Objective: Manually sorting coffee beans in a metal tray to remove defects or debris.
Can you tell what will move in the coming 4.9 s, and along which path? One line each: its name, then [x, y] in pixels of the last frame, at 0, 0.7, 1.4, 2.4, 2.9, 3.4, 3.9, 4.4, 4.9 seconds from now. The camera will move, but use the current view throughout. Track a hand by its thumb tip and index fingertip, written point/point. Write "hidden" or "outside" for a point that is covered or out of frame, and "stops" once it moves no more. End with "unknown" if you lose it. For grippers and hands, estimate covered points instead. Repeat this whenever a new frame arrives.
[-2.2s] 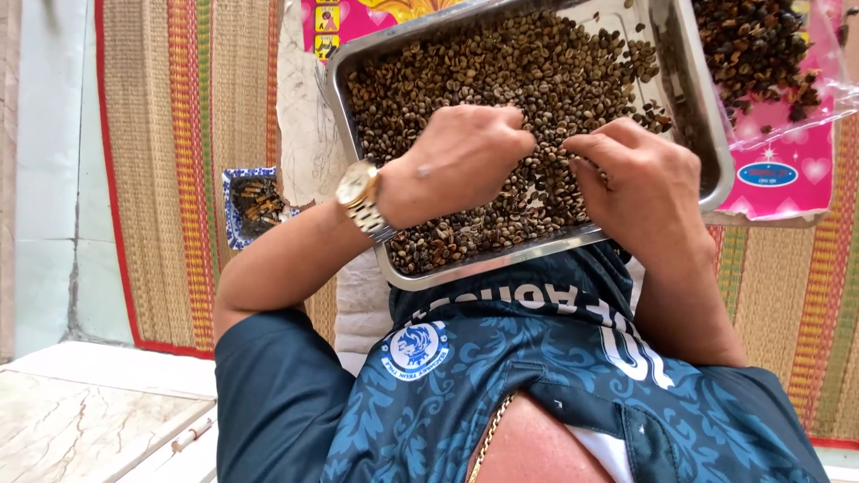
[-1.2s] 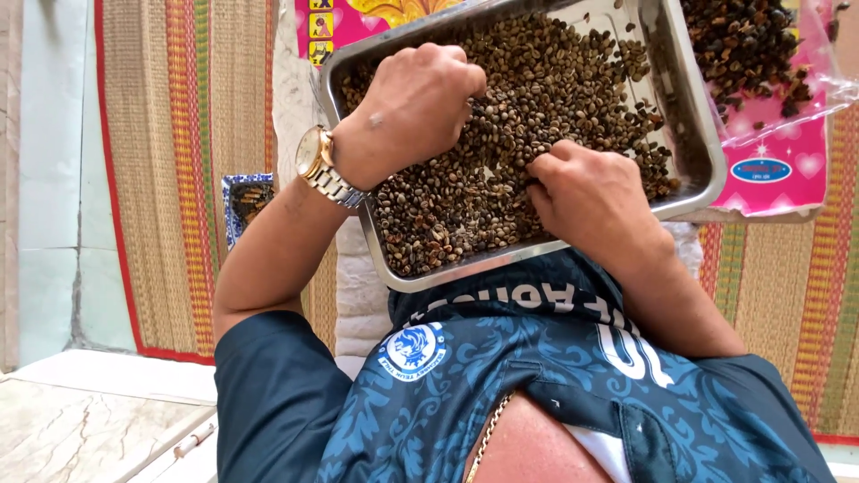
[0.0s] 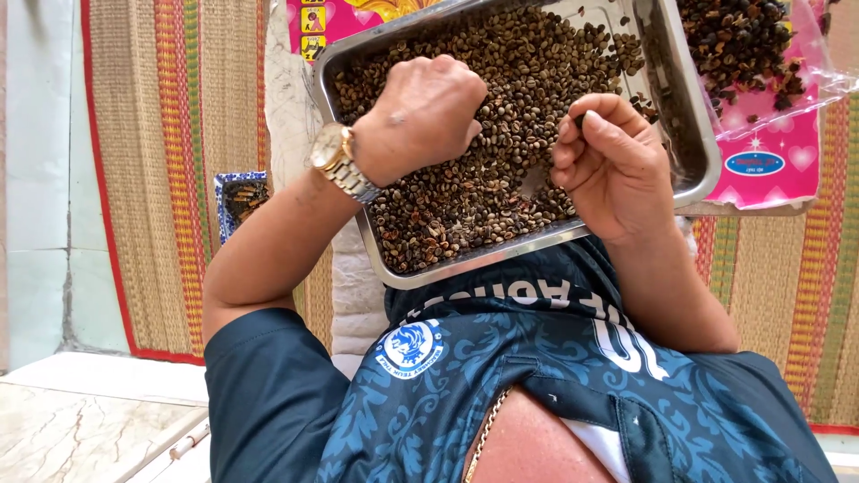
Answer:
small bunch of dark coffee beans: [578, 122] [559, 140] hidden hidden hidden hidden hidden hidden hidden
left hand: [460, 117]/[446, 111] [547, 131]/[567, 123] [407, 109]/[413, 116] [438, 89]/[450, 90] [467, 74]/[476, 81] [454, 65]/[459, 72] [446, 105]/[462, 96] [453, 218]/[472, 215] [420, 161]/[428, 145]
right hand: [594, 117]/[583, 108] [589, 99]/[552, 110] [736, 28]/outside [502, 81]/[497, 87] [526, 96]/[517, 97] [625, 1]/[608, 22] [710, 16]/outside [523, 142]/[496, 131] [464, 98]/[477, 106]

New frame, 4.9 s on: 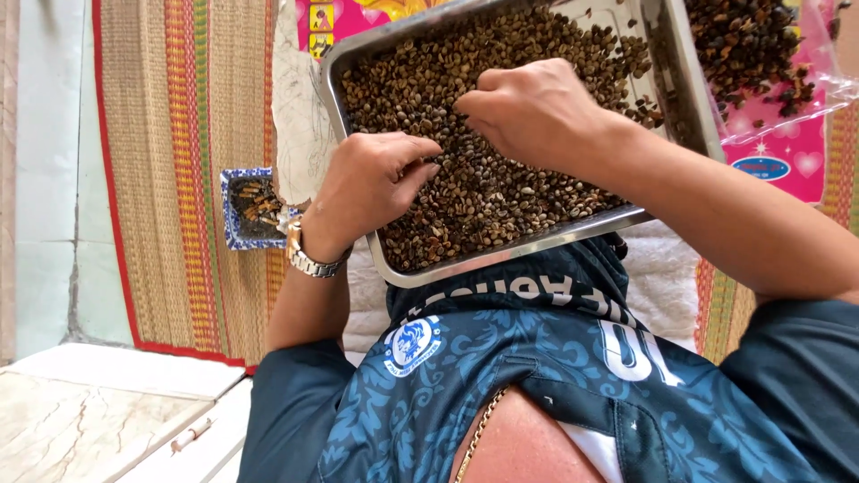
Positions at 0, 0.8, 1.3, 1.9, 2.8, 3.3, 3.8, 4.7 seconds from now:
small bunch of dark coffee beans: hidden hidden [586, 118] [581, 187] [592, 179] [572, 152] hidden hidden
left hand: [428, 168]/[436, 152] [436, 171]/[438, 165] [443, 179]/[448, 170] [473, 141]/[467, 149] [490, 118]/[492, 114] [503, 114]/[525, 68] [416, 112]/[428, 93] [425, 218]/[439, 210]
right hand: [472, 106]/[485, 114] [476, 178]/[476, 172] [557, 127]/[553, 130] [548, 171]/[535, 167] [545, 170]/[542, 160] [521, 118]/[518, 107] [753, 18]/[753, 15] [457, 112]/[443, 105]

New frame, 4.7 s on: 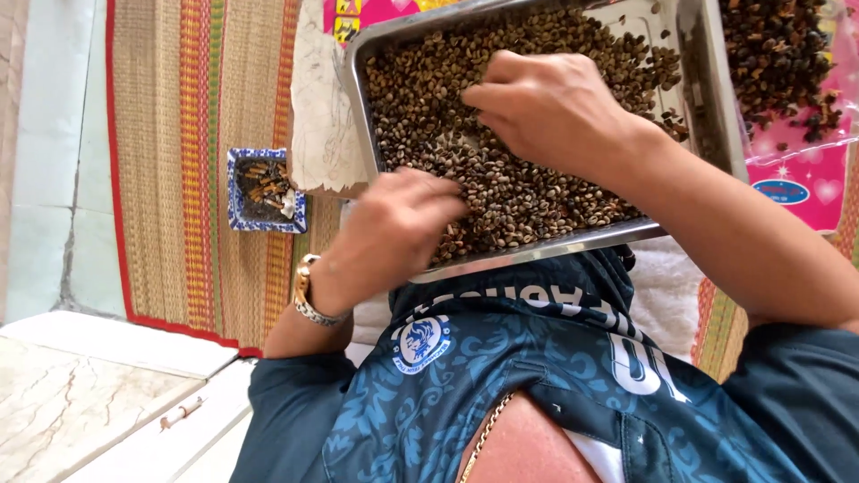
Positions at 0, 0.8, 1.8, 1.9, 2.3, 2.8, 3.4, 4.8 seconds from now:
left hand: [444, 214]/[459, 206] [449, 110]/[443, 111] [423, 136]/[430, 122] [436, 136]/[439, 140] [475, 224]/[471, 202] [416, 168]/[416, 149] [348, 134]/[351, 131] [333, 135]/[335, 128]
right hand: [483, 105]/[468, 97] [558, 97]/[531, 79] [777, 20]/[791, 33] [744, 25]/outside [522, 106]/[510, 99] [515, 80]/[529, 84] [604, 102]/[600, 99] [720, 119]/[730, 92]

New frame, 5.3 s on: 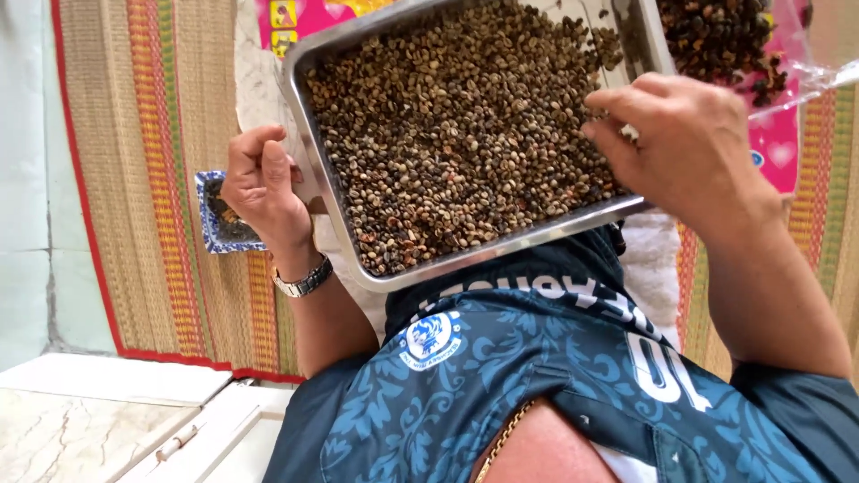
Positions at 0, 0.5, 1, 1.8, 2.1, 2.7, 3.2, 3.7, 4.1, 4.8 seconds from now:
left hand: [277, 142]/[279, 134] [381, 128]/[383, 122] [430, 106]/[420, 116] [415, 113]/[424, 106] [451, 94]/[453, 87] [390, 95]/[399, 88] [451, 204]/[445, 202] [443, 114]/[430, 133] [404, 127]/[402, 134] [439, 111]/[423, 123]
right hand: [596, 119]/[591, 99] [537, 116]/[524, 111] [521, 119]/[511, 110] [494, 116]/[487, 110] [461, 109]/[462, 119] [650, 52]/[633, 51] [582, 130]/[570, 116] [524, 146]/[513, 129] [509, 133]/[513, 131] [512, 113]/[506, 108]

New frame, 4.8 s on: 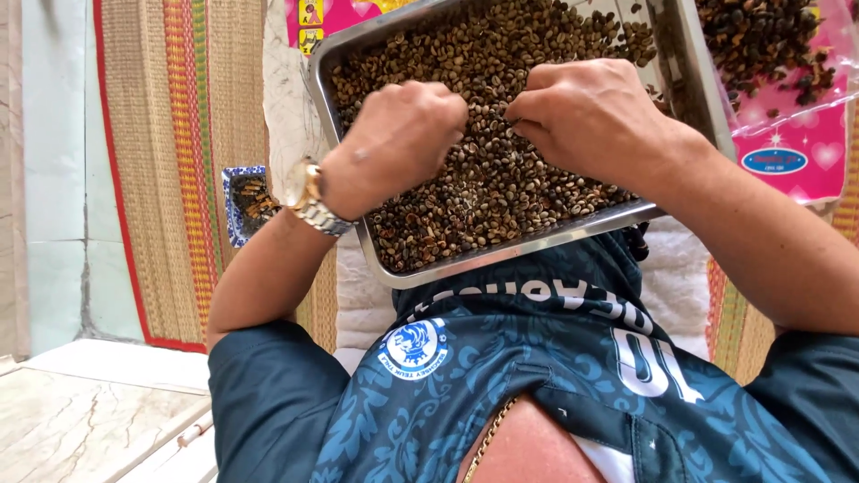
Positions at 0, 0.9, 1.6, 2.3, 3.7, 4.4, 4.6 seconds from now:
left hand: [449, 118]/[433, 130] [468, 118]/[480, 103] [499, 123]/[505, 100] [391, 120]/[388, 130] [467, 132]/[485, 113] [373, 99]/[377, 87] [378, 92]/[374, 117]
right hand: [524, 121]/[517, 115] [530, 115]/[524, 111] [574, 78]/[567, 71] [602, 79]/[605, 47] [475, 114]/[478, 114] [748, 45]/[742, 39] [712, 23]/[685, 4]

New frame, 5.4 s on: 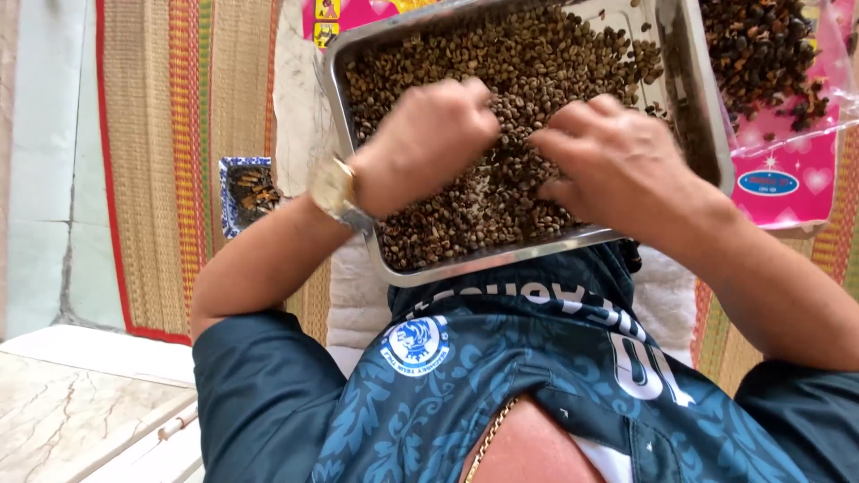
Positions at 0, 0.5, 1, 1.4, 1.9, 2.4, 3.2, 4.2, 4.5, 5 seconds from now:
left hand: [467, 121]/[459, 127] [413, 156]/[408, 146] [423, 181]/[428, 158] [426, 182]/[431, 164] [427, 182]/[432, 166] [419, 185]/[421, 169] [426, 183]/[430, 167] stops
right hand: [546, 189]/[535, 134] [572, 116]/[559, 114] [567, 104]/[557, 101] [553, 121]/[545, 122] [498, 99]/[500, 98] [751, 26]/[741, 24] [474, 94]/[467, 92] [608, 190]/[639, 149] [543, 113]/[553, 117] [558, 179]/[562, 165]

